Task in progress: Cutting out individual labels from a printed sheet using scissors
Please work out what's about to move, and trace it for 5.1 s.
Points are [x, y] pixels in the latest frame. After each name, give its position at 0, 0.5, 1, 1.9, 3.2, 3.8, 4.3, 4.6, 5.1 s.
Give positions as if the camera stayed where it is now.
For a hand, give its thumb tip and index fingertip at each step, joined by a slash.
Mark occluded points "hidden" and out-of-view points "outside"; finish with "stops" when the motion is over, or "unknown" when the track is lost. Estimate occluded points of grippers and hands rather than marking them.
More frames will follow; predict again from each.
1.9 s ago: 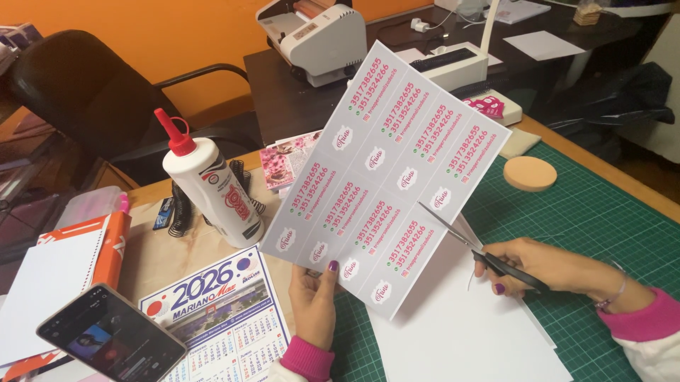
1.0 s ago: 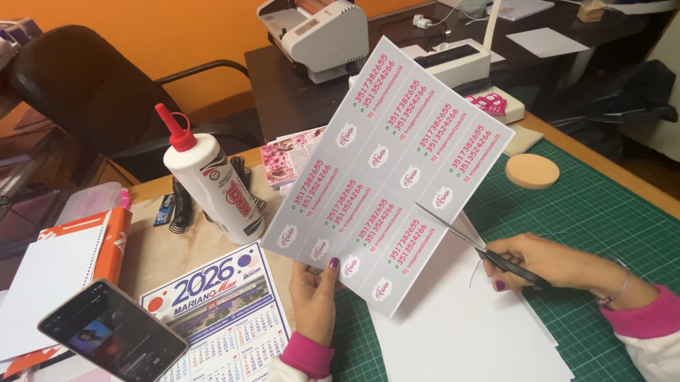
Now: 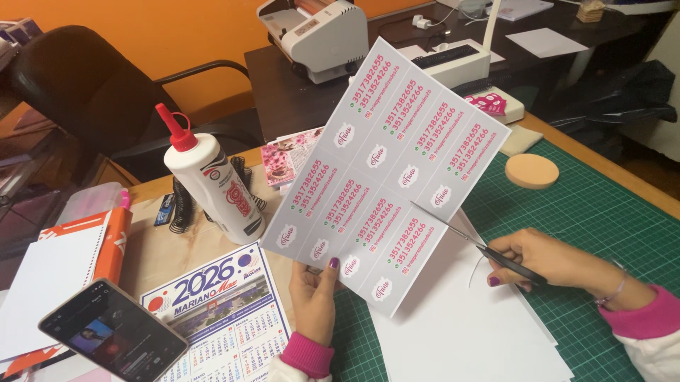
black-handled scissors: [486, 250] [485, 249] [485, 250] [486, 257] [486, 255] [486, 253] [485, 256] [486, 259] [507, 270]
printed label sheet: [385, 178] [384, 178] [383, 180] [409, 196] [407, 193] [406, 193] [406, 193] [406, 196] [423, 207]
left hand: [335, 261]/[321, 242] [334, 262]/[322, 245] [336, 262]/[322, 245] [355, 270]/[344, 251] [353, 270]/[343, 253] [353, 270]/[343, 254] [354, 270]/[344, 254] [355, 270]/[346, 253] [375, 281]/[366, 262]
right hand: [485, 286]/[508, 277] [484, 284]/[511, 274] [485, 284]/[511, 275] [481, 286]/[490, 280] [478, 283]/[492, 277] [478, 283]/[498, 277] [480, 281]/[481, 276] [475, 282]/[467, 273] [498, 279]/[464, 274]

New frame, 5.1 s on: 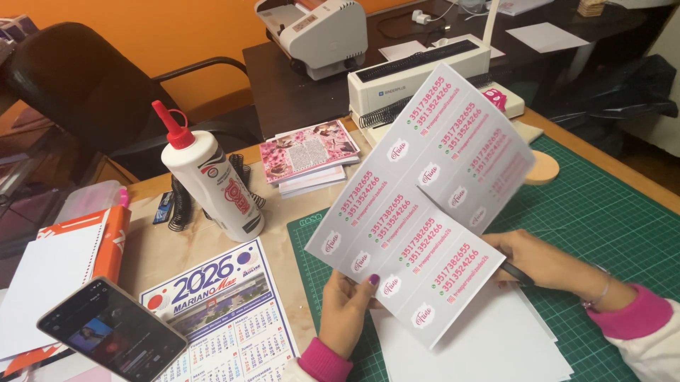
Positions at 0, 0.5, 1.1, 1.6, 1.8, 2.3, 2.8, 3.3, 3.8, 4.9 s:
black-handled scissors: [508, 266] [508, 267] [508, 266] [508, 265] [508, 265] [509, 266] [516, 256] [507, 253] [511, 258] [496, 253]
printed label sheet: [423, 204] [422, 206] [422, 205] [422, 204] [421, 205] [419, 205] [419, 225] [440, 267] [444, 262] [447, 265]
left hand: [375, 279]/[366, 259] [372, 278]/[364, 256] [372, 277]/[363, 256] [371, 278]/[363, 255] [371, 277]/[363, 255] [373, 278]/[364, 255] [354, 262]/[357, 241] [388, 256]/[392, 225] [402, 271]/[399, 217] [404, 271]/[401, 213]
right hand: [499, 275]/[464, 271] [492, 276]/[466, 272] [490, 275]/[465, 271] [489, 274]/[470, 272] [494, 273]/[472, 273] [495, 272]/[468, 268] [493, 274]/[501, 273] [518, 288]/[533, 281] [524, 278]/[525, 285] [503, 284]/[529, 272]

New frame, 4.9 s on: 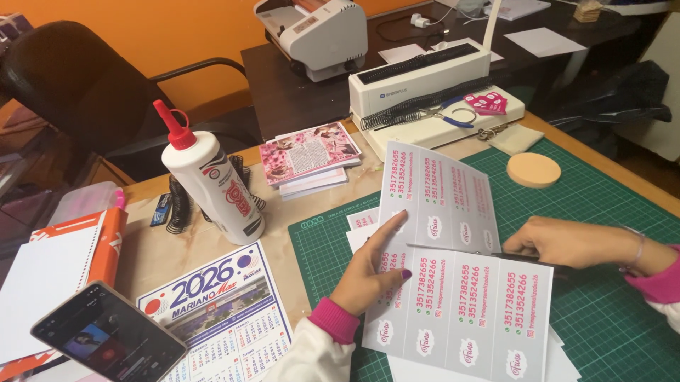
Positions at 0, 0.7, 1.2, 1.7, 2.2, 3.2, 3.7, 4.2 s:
black-handled scissors: [499, 256] [507, 256] [508, 255] [502, 255] [495, 255] [489, 254] stops
left hand: [408, 274]/[404, 215] [398, 263]/[395, 211] [399, 264]/[393, 210] [405, 267]/[399, 212] stops
right hand: [506, 287]/[533, 275] [512, 286]/[536, 273] [520, 278]/[536, 268] [498, 289]/[525, 271] [498, 284]/[525, 266] [487, 283]/[520, 260] [490, 282]/[512, 272] [486, 282]/[513, 261]

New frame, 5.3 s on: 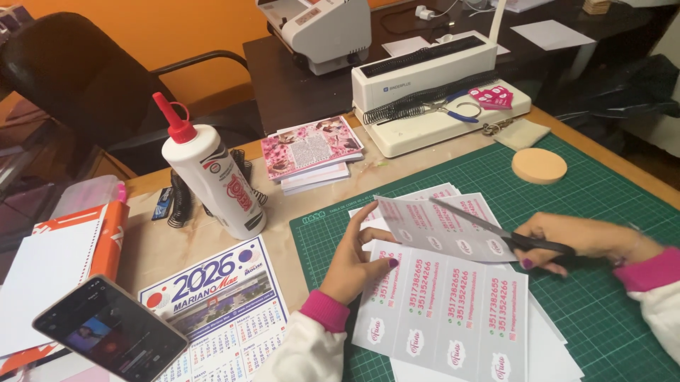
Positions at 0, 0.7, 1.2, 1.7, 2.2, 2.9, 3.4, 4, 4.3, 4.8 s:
black-handled scissors: [512, 238] [498, 210] [497, 205] [526, 186] [492, 217] [508, 253] [509, 254] [510, 256] [508, 253] [513, 260]
printed label sheet: [444, 311] [423, 264] [430, 275] [427, 224] [402, 221] [404, 217] [407, 220] [408, 222] stops
printed label half-sheet: [446, 227] [480, 205] stops
left hand: [393, 260]/[377, 203] [368, 237]/[350, 201] [376, 244]/[362, 206] [397, 256]/[406, 253] [374, 238]/[378, 235] [372, 233]/[372, 235] [376, 233]/[376, 236] stops
right hand: [516, 269]/[528, 267] [494, 235]/[485, 245] [482, 235]/[481, 234] [498, 213]/[504, 215] [479, 253]/[471, 249] [484, 269]/[461, 250] [485, 270]/[460, 246] [486, 267]/[469, 250] [486, 266]/[469, 252] [488, 279]/[457, 246]

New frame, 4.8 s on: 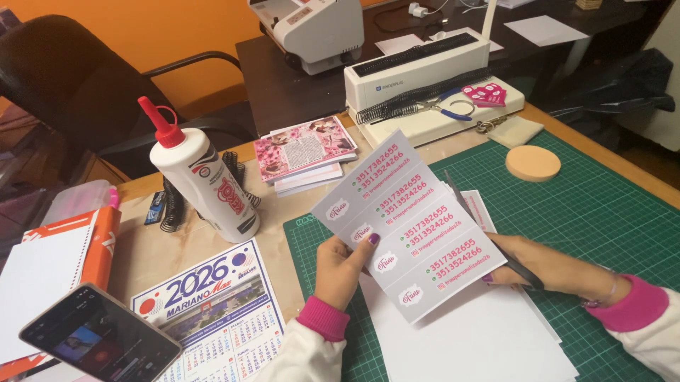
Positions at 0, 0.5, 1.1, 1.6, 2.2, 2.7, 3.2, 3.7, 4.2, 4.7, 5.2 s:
black-handled scissors: [508, 260] [512, 260] [512, 257] [513, 258] [512, 257] [489, 224] [488, 213] [475, 187] [449, 211] [464, 256] [460, 263]
printed label sheet: [407, 225] [407, 225] [407, 226] [408, 227] [407, 226] [401, 227] [395, 230] [394, 246] [339, 246] [309, 255] [315, 252]
left hand: [375, 238]/[373, 241] [376, 237]/[371, 249] [375, 237]/[372, 246] [377, 238]/[376, 242] [378, 238]/[376, 242] [371, 237]/[368, 244] [368, 240]/[368, 238] [401, 272]/[397, 291] [365, 272]/[380, 301] [349, 265]/[373, 274] [356, 266]/[374, 268]
right hand: [482, 279]/[452, 246] [481, 273]/[456, 248] [487, 272]/[464, 248] [491, 268]/[468, 252] [504, 270]/[477, 258] [492, 255]/[475, 250] [479, 244]/[469, 244] [459, 223]/[459, 211] [443, 240]/[443, 242] [467, 289]/[467, 277] [461, 297]/[464, 290]

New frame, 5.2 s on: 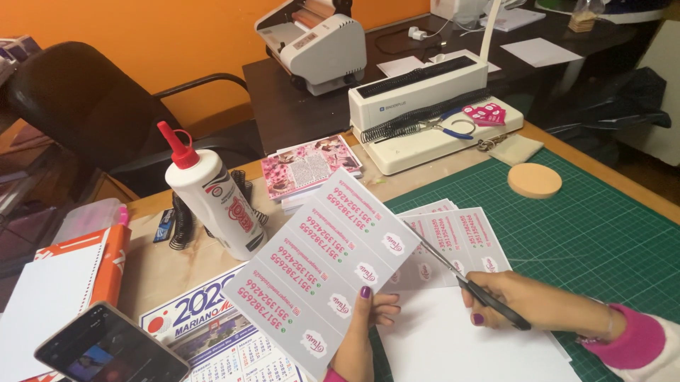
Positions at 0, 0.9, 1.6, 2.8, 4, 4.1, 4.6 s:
printed label sheet: [323, 272] [336, 272] [336, 273] [335, 276] [336, 275] [337, 276] [361, 281]
left hand: [364, 286]/[382, 288] [378, 293]/[392, 291] [378, 296]/[406, 307] [378, 295]/[404, 307] [376, 291]/[399, 301] [376, 292]/[406, 313] [396, 307]/[424, 329]
right hand: [470, 318]/[472, 310] [468, 317]/[469, 309] [469, 317]/[471, 308] [467, 314]/[482, 307] [462, 317]/[480, 308] [461, 316]/[479, 308] [459, 308]/[472, 304]

